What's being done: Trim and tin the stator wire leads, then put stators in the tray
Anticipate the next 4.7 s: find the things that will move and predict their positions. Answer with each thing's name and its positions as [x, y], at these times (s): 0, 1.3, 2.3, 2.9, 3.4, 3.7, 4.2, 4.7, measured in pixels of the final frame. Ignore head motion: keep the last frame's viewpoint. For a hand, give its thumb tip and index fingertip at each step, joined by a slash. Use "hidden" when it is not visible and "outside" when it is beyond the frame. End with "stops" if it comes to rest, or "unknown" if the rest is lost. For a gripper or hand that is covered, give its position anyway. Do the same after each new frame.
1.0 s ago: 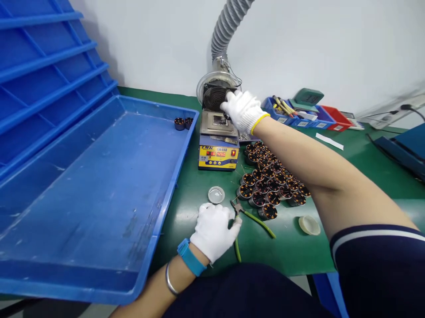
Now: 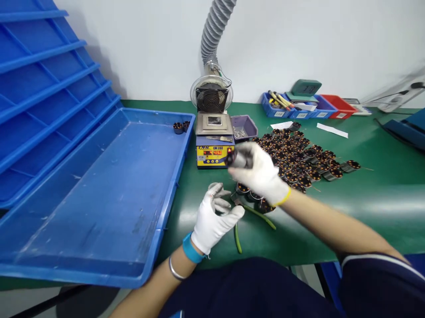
copper-wound stator: [236, 158] [168, 128] stops
copper-wound stator: [264, 205] [264, 205] [265, 212] [234, 211] [234, 218] [227, 206] [246, 205] [228, 203]
left hand: [242, 206]/[225, 187] [192, 132]/[184, 130] [242, 208]/[235, 198] [234, 200]/[241, 206] [231, 183]/[239, 210] [213, 174]/[212, 189] [249, 210]/[233, 192] [248, 218]/[235, 198]
right hand: [228, 166]/[233, 147] [268, 220]/[268, 201] [262, 216]/[260, 201] [240, 192]/[241, 200] [240, 204]/[238, 207] [240, 203]/[238, 206] [265, 189]/[262, 200] [271, 185]/[268, 190]

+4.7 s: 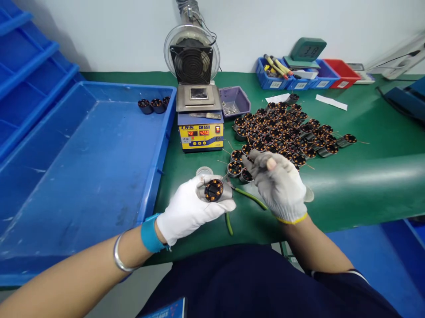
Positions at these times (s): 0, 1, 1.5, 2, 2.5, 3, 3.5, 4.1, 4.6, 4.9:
copper-wound stator: [214, 190] [227, 189] [227, 191] [222, 172] [224, 164] [214, 164] [201, 65] [207, 64] [205, 122] [174, 149]
left hand: [236, 205]/[222, 184] [226, 205]/[212, 199] [207, 171]/[199, 183] [161, 131]/[161, 148] [171, 139]/[168, 149] [173, 138]/[169, 148] [177, 143]/[176, 147] [183, 148]/[182, 151] [199, 161]/[186, 141] [183, 147]/[171, 143]
right hand: [262, 167]/[258, 173] [232, 195]/[226, 176] [229, 197]/[227, 178] [221, 180]/[216, 165] [218, 176]/[211, 156] [201, 170]/[209, 168] [185, 62]/[201, 68] [192, 68]/[211, 69] [189, 128]/[197, 113] [181, 169]/[184, 141]

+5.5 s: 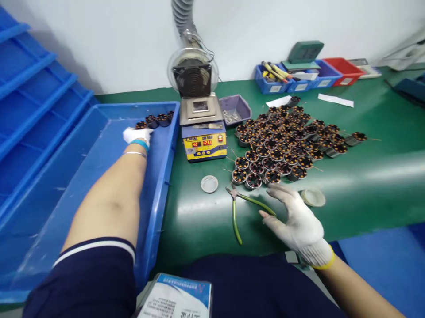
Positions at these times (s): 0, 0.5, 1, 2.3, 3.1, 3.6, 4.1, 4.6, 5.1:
copper-wound stator: [163, 141] [143, 124] stops
copper-wound stator: [239, 176] [241, 175] [213, 197] [212, 224] [204, 191] [219, 197] [229, 203] [233, 202] [229, 186]
right hand: [262, 208]/[265, 191] [234, 184]/[228, 172] [228, 217]/[234, 176] [217, 214]/[215, 221] [253, 172]/[254, 178] [215, 209]/[216, 176] [237, 204]/[237, 178] [242, 206]/[227, 184] [232, 197]/[223, 177]

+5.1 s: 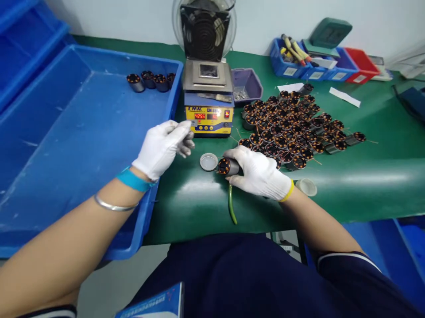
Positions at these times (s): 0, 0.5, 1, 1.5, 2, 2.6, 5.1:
copper-wound stator: [228, 166] [229, 158] [224, 157] [236, 98] [232, 45] hidden [120, 68]
left hand: [193, 121]/[187, 135] [197, 129]/[194, 138] [191, 119]/[188, 128] [193, 120]/[190, 129] [198, 121]/[193, 131] [207, 131]/[199, 131] [158, 91]/[150, 85]
right hand: [230, 176]/[223, 156] [220, 169]/[218, 156] [223, 164]/[213, 152] [227, 108]/[221, 82] [217, 50]/[230, 47] unknown

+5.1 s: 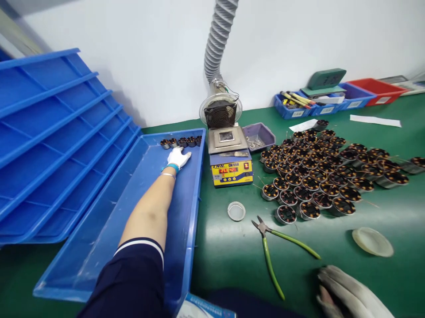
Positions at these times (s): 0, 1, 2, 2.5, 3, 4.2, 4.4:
copper-wound stator: [286, 215] [246, 230] [238, 246] [250, 245] [248, 224] [272, 232] [270, 230]
left hand: [190, 151]/[185, 148] [253, 207]/[259, 227] unknown

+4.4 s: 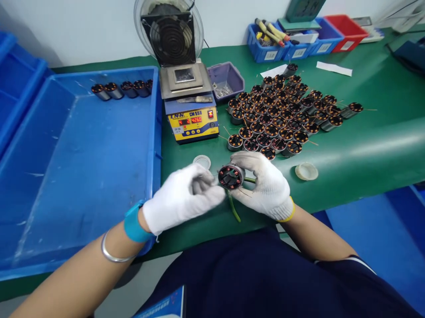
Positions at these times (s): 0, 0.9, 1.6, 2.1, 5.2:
copper-wound stator: [230, 177] [206, 162] [198, 158] [182, 49] [77, 75]
left hand: [223, 180]/[208, 185] [167, 130]/[166, 140] [166, 131]/[167, 139] [168, 130]/[170, 132] unknown
right hand: [228, 186]/[229, 165] [216, 169]/[211, 154] [200, 159]/[206, 159] [170, 40]/[180, 44] [255, 195]/[256, 184]

